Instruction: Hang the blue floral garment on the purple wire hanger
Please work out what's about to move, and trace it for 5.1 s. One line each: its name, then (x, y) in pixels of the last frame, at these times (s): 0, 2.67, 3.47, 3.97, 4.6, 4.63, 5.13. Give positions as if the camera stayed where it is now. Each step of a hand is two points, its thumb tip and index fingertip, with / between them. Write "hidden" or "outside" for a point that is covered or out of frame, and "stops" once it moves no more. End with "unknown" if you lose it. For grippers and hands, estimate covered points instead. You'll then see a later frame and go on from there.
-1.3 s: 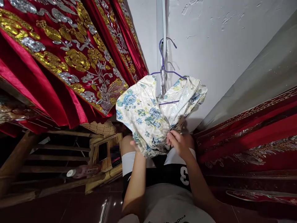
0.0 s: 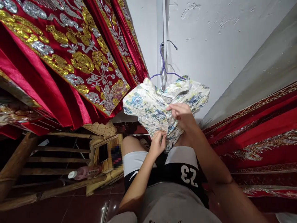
blue floral garment: (163, 110) (171, 138) (154, 128) (161, 119) (167, 118) (168, 117) (175, 108)
purple wire hanger: (164, 74) (164, 74) (164, 74) (175, 81) (171, 80) (171, 81) (162, 72)
left hand: (165, 136)/(168, 137) (175, 130)/(177, 125) (133, 129)/(132, 131) (136, 106)/(134, 110) (141, 95)/(146, 94) (141, 95)/(145, 95) (133, 84)/(131, 84)
right hand: (168, 104)/(168, 111) (170, 124)/(171, 127) (171, 107)/(164, 97) (189, 108)/(191, 107) (196, 104)/(197, 88) (199, 102)/(205, 84) (212, 79)/(204, 86)

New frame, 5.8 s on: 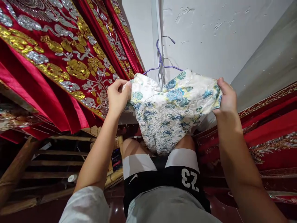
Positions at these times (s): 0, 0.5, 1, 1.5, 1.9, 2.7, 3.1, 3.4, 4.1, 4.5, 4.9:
blue floral garment: (168, 108) (163, 113) (125, 155) (172, 108) (162, 115) (155, 113) (156, 113) (163, 111) (161, 110) (163, 114) (158, 111)
purple wire hanger: (161, 69) (135, 82) (131, 118) (188, 65) (164, 76) stops
left hand: (130, 86)/(132, 88) (127, 93)/(126, 98) unknown
right hand: (218, 79)/(214, 85) (192, 81)/(183, 90) (172, 118)/(170, 117) (225, 89)/(219, 92) (208, 93)/(201, 96) (163, 135)/(164, 142) (166, 133)/(168, 140) (160, 135)/(160, 140) (167, 88)/(165, 93) (165, 90)/(166, 96) (164, 127)/(166, 131)

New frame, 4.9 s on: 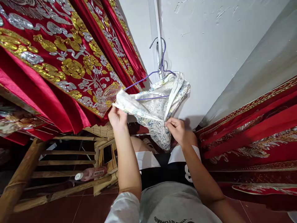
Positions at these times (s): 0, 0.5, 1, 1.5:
blue floral garment: (159, 108) (170, 126) (168, 144) (163, 126)
left hand: (113, 104)/(115, 98) (152, 123)/(155, 125) (162, 128)/(164, 128) (148, 129)/(145, 137)
right hand: (166, 124)/(168, 128) (170, 133)/(172, 138) (166, 137)/(171, 136) (167, 90)/(166, 93)

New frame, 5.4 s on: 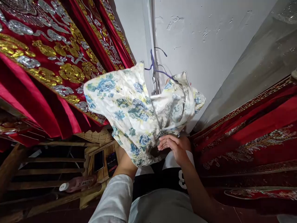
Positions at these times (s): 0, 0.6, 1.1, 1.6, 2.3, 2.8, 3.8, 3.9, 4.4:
blue floral garment: (142, 113) (148, 120) (157, 113) (158, 111) (156, 116) (154, 112) (163, 146) (164, 144) (155, 129)
right hand: (166, 138)/(158, 140) (159, 139)/(160, 142) (159, 140)/(161, 145) (159, 93)/(160, 98) (159, 92)/(159, 98) (161, 124)/(162, 129) unknown

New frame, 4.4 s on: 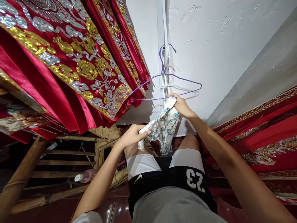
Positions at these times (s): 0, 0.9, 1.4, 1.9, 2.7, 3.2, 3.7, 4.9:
blue floral garment: (163, 127) (169, 121) (177, 112) (173, 113) (160, 136) (158, 138) (164, 109) (159, 117)
purple wire hanger: (164, 82) (173, 83) (165, 72) (167, 73) (132, 99) (161, 112) (165, 66) (163, 81)
left hand: (150, 131)/(142, 137) (144, 95)/(147, 92) (138, 84)/(135, 86) (132, 94)/(134, 97) unknown
right hand: (172, 102)/(169, 97) (194, 109)/(189, 92) (213, 81)/(210, 89) (227, 81)/(212, 88) (188, 183)/(162, 148) (208, 109)/(206, 113) (216, 85)/(215, 88) (166, 133)/(167, 142)

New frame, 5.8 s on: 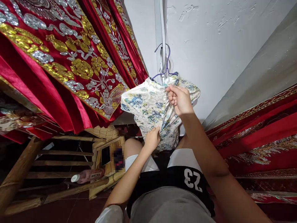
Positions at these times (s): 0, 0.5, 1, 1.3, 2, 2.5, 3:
blue floral garment: (159, 111) (162, 112) (162, 108) (170, 117) (171, 143) (160, 127) (161, 119)
purple wire hanger: (166, 73) (166, 73) (166, 73) (166, 73) (166, 73) (166, 73) (175, 81)
left hand: (157, 135)/(161, 134) (163, 90)/(164, 90) (123, 110)/(125, 106) (146, 125)/(145, 126) (166, 131)/(171, 133) (139, 132)/(136, 138) (136, 96)/(137, 98)
right hand: (169, 79)/(166, 91) (162, 87)/(163, 96) (164, 120)/(165, 127) (172, 131)/(175, 138) (167, 141)/(169, 139) (170, 104)/(168, 105) (181, 104)/(187, 108)

